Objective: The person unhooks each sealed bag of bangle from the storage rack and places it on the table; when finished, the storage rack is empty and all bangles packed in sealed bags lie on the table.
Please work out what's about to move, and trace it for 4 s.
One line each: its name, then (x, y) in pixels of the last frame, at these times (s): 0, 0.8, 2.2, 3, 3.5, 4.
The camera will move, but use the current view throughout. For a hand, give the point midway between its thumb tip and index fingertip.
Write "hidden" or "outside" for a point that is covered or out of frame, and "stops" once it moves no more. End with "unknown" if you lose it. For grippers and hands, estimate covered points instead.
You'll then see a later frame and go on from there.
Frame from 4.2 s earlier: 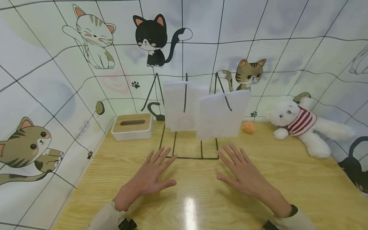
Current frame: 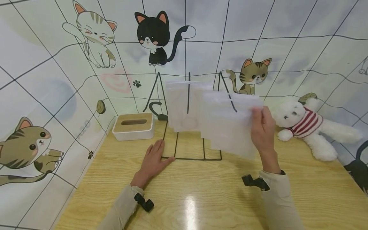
white sealed bangle bag: (233, 127) (233, 130) (238, 134) (241, 137) (245, 137) (253, 137)
right hand: (257, 112) (261, 113) (264, 112) (268, 114) (275, 115) (284, 116)

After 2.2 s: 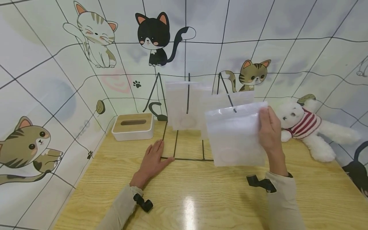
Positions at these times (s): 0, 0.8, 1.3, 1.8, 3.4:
white sealed bangle bag: (237, 135) (241, 138) (245, 138) (253, 137) (285, 170)
right hand: (263, 112) (267, 115) (274, 116) (283, 116) (306, 148)

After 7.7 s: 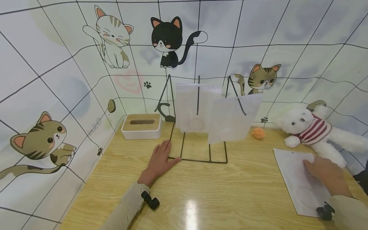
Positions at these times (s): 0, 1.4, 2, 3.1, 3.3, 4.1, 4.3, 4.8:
white sealed bangle bag: (232, 119) (232, 119) (232, 119) (232, 120) (233, 120) (236, 126) (237, 127) (238, 129)
right hand: (316, 166) (266, 127) (265, 113) (261, 107) (260, 108) (264, 110) (265, 111) (268, 112)

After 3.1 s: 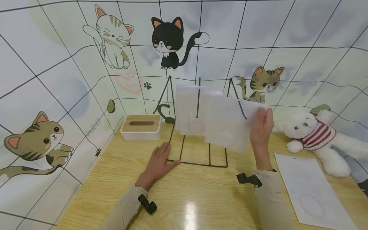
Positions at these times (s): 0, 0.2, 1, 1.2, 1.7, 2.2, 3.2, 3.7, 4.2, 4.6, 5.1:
white sealed bangle bag: (233, 123) (234, 124) (237, 129) (238, 130) (239, 132) (242, 135) (245, 137) (246, 138) (252, 137) (263, 136) (279, 134)
right hand: (263, 110) (262, 112) (266, 113) (268, 114) (271, 116) (272, 116) (276, 118) (279, 118) (288, 119) (300, 119) (321, 120)

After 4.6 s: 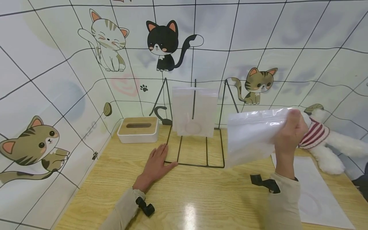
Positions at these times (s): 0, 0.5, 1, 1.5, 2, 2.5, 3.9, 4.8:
white sealed bangle bag: (258, 136) (273, 133) (266, 136) (261, 139) (256, 143) (251, 146) (250, 166) (248, 171)
right hand: (293, 118) (313, 119) (301, 120) (290, 121) (282, 121) (273, 122) (268, 140) (266, 146)

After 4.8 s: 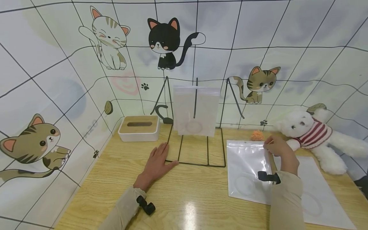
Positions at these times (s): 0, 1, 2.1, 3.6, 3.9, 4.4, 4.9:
right hand: (268, 146) (263, 145) (252, 127) (219, 105) (217, 106) (219, 108) (219, 111)

